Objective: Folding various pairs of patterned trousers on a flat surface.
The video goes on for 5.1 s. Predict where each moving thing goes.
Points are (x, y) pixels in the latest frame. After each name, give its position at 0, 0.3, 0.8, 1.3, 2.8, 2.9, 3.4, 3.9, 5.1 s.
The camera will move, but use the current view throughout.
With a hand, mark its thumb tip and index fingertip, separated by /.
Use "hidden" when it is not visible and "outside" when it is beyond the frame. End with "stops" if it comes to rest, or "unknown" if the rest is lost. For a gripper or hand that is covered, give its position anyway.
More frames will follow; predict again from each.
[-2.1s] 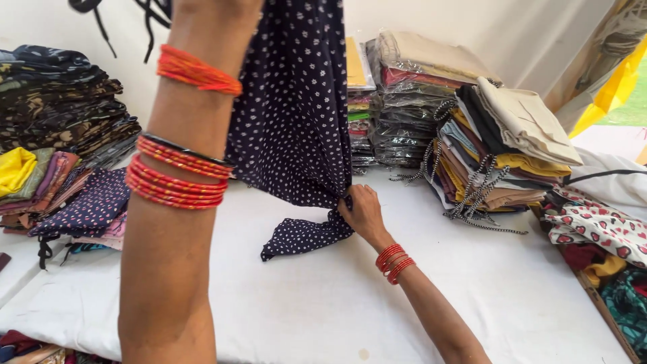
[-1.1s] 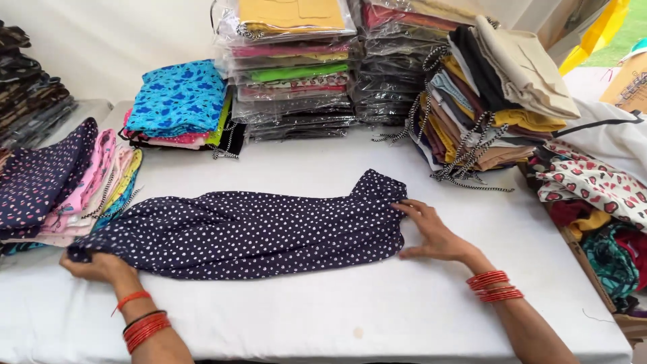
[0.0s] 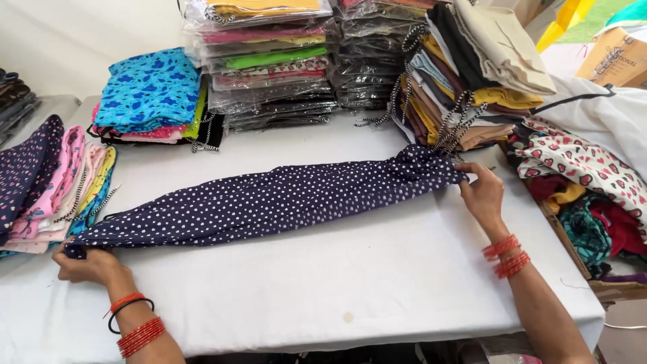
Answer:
navy trousers with white dots: (283, 200) (290, 197) (311, 242) (319, 260) (273, 257) (273, 260) (296, 261) (302, 263) (301, 261)
left hand: (82, 240)/(72, 243) (76, 251)/(61, 246) (72, 304)/(69, 296) (124, 290)/(118, 276) (148, 153)/(145, 123) (183, 169)/(183, 144) (170, 254)/(151, 242) (123, 298)/(84, 312) (95, 314)/(67, 317)
right hand: (466, 180)/(458, 165) (505, 156)/(496, 146) (560, 245)/(542, 235) (552, 228)/(548, 212) (398, 83)/(407, 66) (387, 118)/(391, 93) (487, 201)/(484, 188) (497, 208)/(509, 197) (539, 234)/(556, 222)

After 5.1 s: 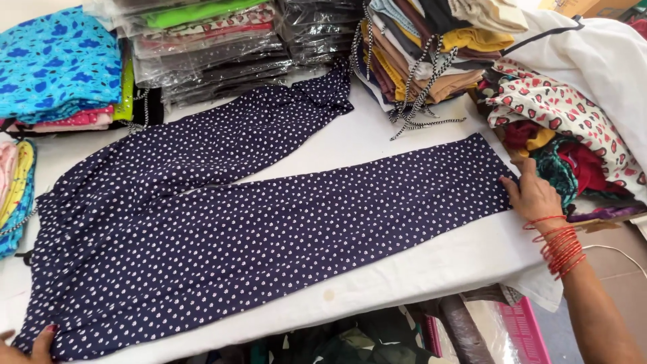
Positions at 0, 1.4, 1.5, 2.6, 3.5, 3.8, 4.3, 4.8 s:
left hand: (47, 324)/(13, 331) (307, 228)/(306, 197) (297, 218)/(298, 190) (310, 250)/(308, 219) (274, 259)/(261, 224) (185, 206)/(181, 185) (238, 222)/(220, 197) (223, 183)/(220, 168)
right hand: (503, 178)/(520, 164) (337, 231)/(327, 193) (349, 214)/(342, 177) (361, 219)/(353, 186) (343, 244)/(330, 209) (383, 172)/(384, 143) (369, 197)/(375, 161) (343, 164)/(347, 133)

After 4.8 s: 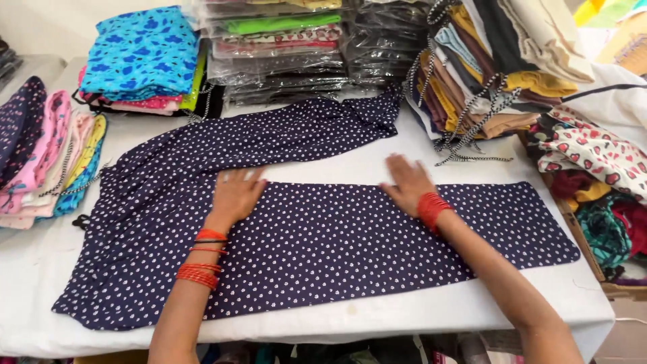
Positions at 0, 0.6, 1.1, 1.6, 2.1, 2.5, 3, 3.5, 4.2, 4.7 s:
left hand: (263, 181)/(262, 166) (318, 239)/(307, 207) (237, 262)/(227, 231) (231, 260)/(213, 233) (355, 241)/(350, 202) (248, 190)/(243, 172) (338, 249)/(334, 213) (337, 334)/(349, 295) (103, 231)/(84, 241) (171, 155)/(151, 144)
right hand: (380, 183)/(388, 155) (396, 217)/(404, 193) (469, 235)/(481, 206) (479, 230)/(497, 205) (353, 245)/(355, 204) (493, 186)/(499, 164) (427, 223)/(427, 196) (424, 262)/(419, 226) (481, 209)/(481, 188) (377, 122)/(366, 110)

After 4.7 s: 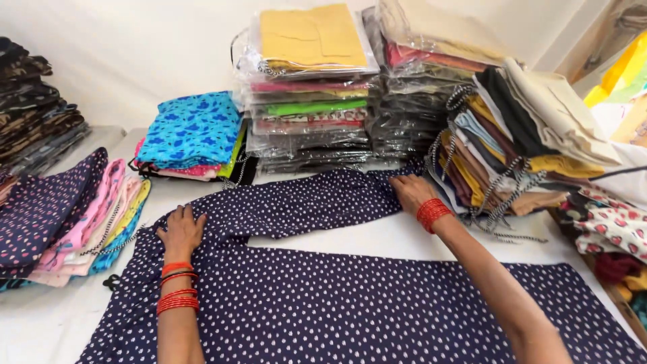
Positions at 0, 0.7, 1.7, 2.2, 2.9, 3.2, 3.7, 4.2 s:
navy trousers with white dots: (318, 298) (315, 285) (324, 287) (319, 281) (330, 313) (327, 318) (332, 304) (327, 314)
left hand: (205, 214)/(189, 203) (182, 208)/(178, 202) (195, 206)/(192, 203) (169, 193)/(169, 191) (116, 261)/(106, 271) (124, 296)/(102, 311) (101, 328)/(98, 331) (77, 355)/(90, 355)
right hand: (402, 189)/(391, 177) (425, 171)/(426, 164) (446, 217)/(442, 197) (493, 197)/(499, 192) (585, 244)/(579, 242) (568, 273)/(572, 259) (603, 274)/(588, 256) (614, 331)/(576, 304)

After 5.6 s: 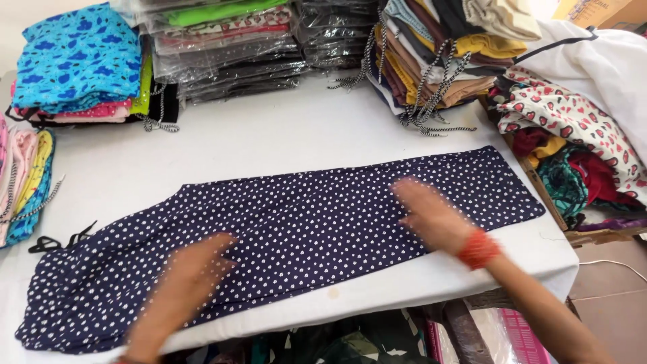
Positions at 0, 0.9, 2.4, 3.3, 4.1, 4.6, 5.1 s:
left hand: (230, 266)/(233, 240) (263, 198)/(263, 190) (265, 192)/(275, 182) (356, 271)/(347, 262) (377, 247)/(381, 220) (303, 168)/(304, 148) (313, 300)/(312, 258)
right hand: (406, 219)/(394, 185) (462, 160)/(463, 154) (487, 176)/(486, 162) (523, 216)/(518, 211) (419, 234)/(406, 202) (463, 161)/(468, 137) (465, 159)/(474, 139)

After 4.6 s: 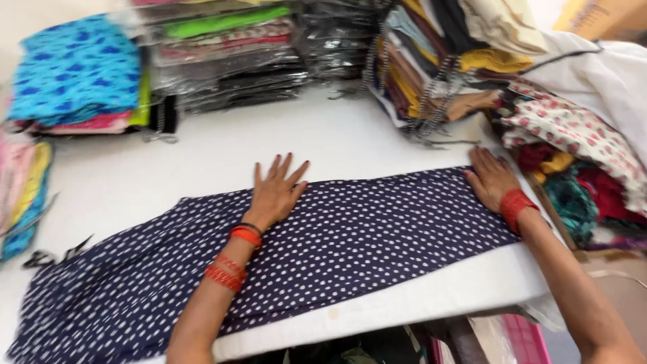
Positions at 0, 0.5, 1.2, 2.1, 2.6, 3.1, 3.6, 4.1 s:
left hand: (305, 183)/(306, 162) (315, 320)/(314, 276) (199, 197)/(184, 192) (166, 196)/(156, 208) (112, 228)/(84, 247) (192, 244)/(176, 223) (87, 285)/(64, 264) (181, 301)/(161, 273)
right hand: (467, 174)/(472, 149) (469, 172)/(478, 150) (221, 308)/(196, 268) outside/(182, 352) outside/(184, 348) outside/(182, 348) outside/(174, 351) (228, 305)/(205, 266)

